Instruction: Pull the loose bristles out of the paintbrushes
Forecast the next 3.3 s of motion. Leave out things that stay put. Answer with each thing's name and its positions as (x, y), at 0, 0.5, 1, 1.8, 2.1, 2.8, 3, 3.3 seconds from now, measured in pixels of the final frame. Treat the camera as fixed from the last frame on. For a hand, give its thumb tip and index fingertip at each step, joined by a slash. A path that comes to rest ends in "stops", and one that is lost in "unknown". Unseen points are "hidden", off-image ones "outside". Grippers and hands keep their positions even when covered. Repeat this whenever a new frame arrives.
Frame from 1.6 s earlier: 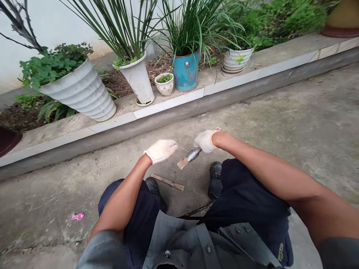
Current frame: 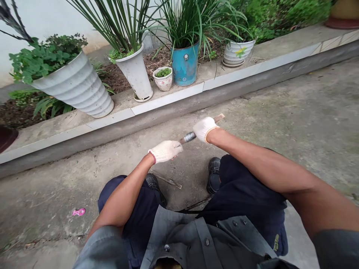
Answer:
wooden stick wound with silvery line: (187, 133) (184, 123) (192, 151) (193, 147) (187, 136) (192, 143) (193, 151) (184, 125)
left hand: (181, 149)/(178, 155) (184, 146)/(183, 153) (177, 143)/(174, 149) (175, 143)/(172, 150) (181, 143)/(179, 150) (177, 145)/(175, 152) (180, 146)/(177, 151) (183, 144)/(184, 152)

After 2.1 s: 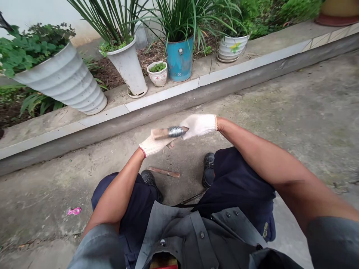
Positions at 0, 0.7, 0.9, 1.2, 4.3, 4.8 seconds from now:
wooden stick wound with silvery line: (181, 131) (186, 138) (187, 146) (178, 120) (180, 112) (169, 114)
right hand: (185, 139)/(187, 135) (193, 139)/(191, 138) (194, 150)/(194, 148) (181, 128)/(184, 126) (191, 119)/(187, 117) (178, 121)/(176, 118)

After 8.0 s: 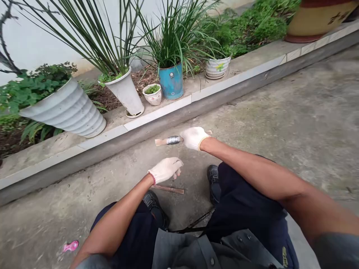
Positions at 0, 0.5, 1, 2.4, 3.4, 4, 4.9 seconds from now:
wooden stick wound with silvery line: (179, 139) (186, 164) (182, 136) (185, 162) (185, 160) (186, 151) (187, 147)
left hand: (183, 163)/(183, 169) (174, 159)/(173, 164) (178, 159)/(179, 164) (172, 157)/(171, 164) (176, 161)/(173, 167) (178, 164)/(174, 171) (178, 166)/(179, 172)
right hand: (186, 143)/(185, 142) (193, 165)/(192, 164) (185, 138)/(186, 138) (191, 161)/(190, 163) (190, 162)/(190, 162) (190, 148)/(190, 150) (191, 146)/(191, 146)

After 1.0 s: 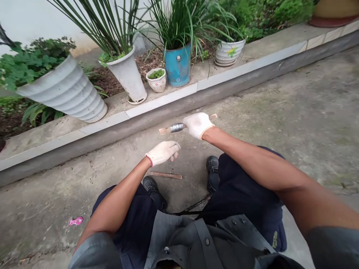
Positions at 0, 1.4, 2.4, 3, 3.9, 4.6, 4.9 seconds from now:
wooden stick wound with silvery line: (184, 126) (186, 151) (186, 149) (188, 140) (188, 136) (180, 130) (190, 142)
left hand: (179, 148)/(179, 153) (173, 146)/(172, 152) (177, 149)/(173, 155) (178, 152)/(175, 159) (179, 154)/(179, 160) (181, 151)/(182, 158) (179, 153)/(178, 159)
right hand: (187, 127)/(188, 128) (192, 151)/(190, 152) (191, 151)/(191, 151) (192, 138)/(192, 139) (193, 136)/(193, 135) (181, 139)/(186, 136) (195, 143)/(193, 142)

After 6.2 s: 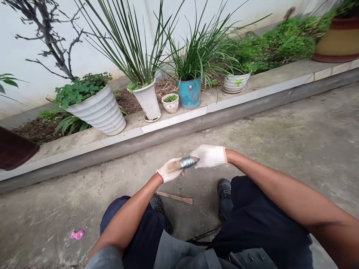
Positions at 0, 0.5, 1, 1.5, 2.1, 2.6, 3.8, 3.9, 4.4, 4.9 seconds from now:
wooden stick wound with silvery line: (192, 161) (198, 148) (192, 149) (199, 149) (192, 147) (201, 156) (196, 148) (196, 152) (195, 156) (199, 152)
left hand: (187, 161)/(185, 172) (190, 170)/(190, 175) (186, 157)/(184, 163) (190, 163)/(190, 167) (192, 159)/(192, 165) (190, 167)/(191, 172) (191, 166)/(191, 171) (188, 166)/(189, 172) (191, 165)/(192, 169) (190, 166)/(190, 172)
right hand: (196, 165)/(197, 165) (204, 149)/(203, 150) (194, 155)/(195, 155) (207, 151)/(205, 150) (195, 154)/(197, 153) (205, 156)/(204, 155) (200, 148)/(200, 149) (200, 151)/(201, 153) (198, 164)/(200, 162) (206, 156)/(203, 154)

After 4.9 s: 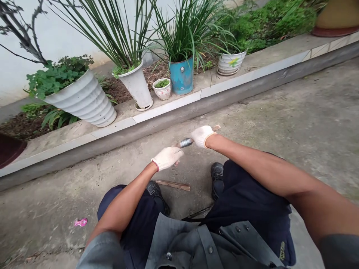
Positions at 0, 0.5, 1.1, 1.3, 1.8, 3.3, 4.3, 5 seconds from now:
wooden stick wound with silvery line: (191, 140) (189, 146) (194, 150) (191, 156) (186, 132) (189, 153) (187, 147) (191, 151)
flat bare wooden stick: (173, 185) (173, 185) (173, 185) (173, 185) (173, 185) (177, 190) (181, 197) (184, 198)
left hand: (183, 154)/(183, 160) (183, 149)/(184, 155) (177, 150)/(175, 157) (176, 149)/(173, 155) (185, 154)/(186, 160) (178, 148)/(174, 155) stops
right hand: (198, 143)/(196, 141) (192, 153)/(193, 151) (202, 151)/(199, 150) (202, 157)/(200, 157) (192, 134)/(191, 134) (197, 153)/(196, 154) (192, 151)/(193, 149) (200, 150)/(197, 150)

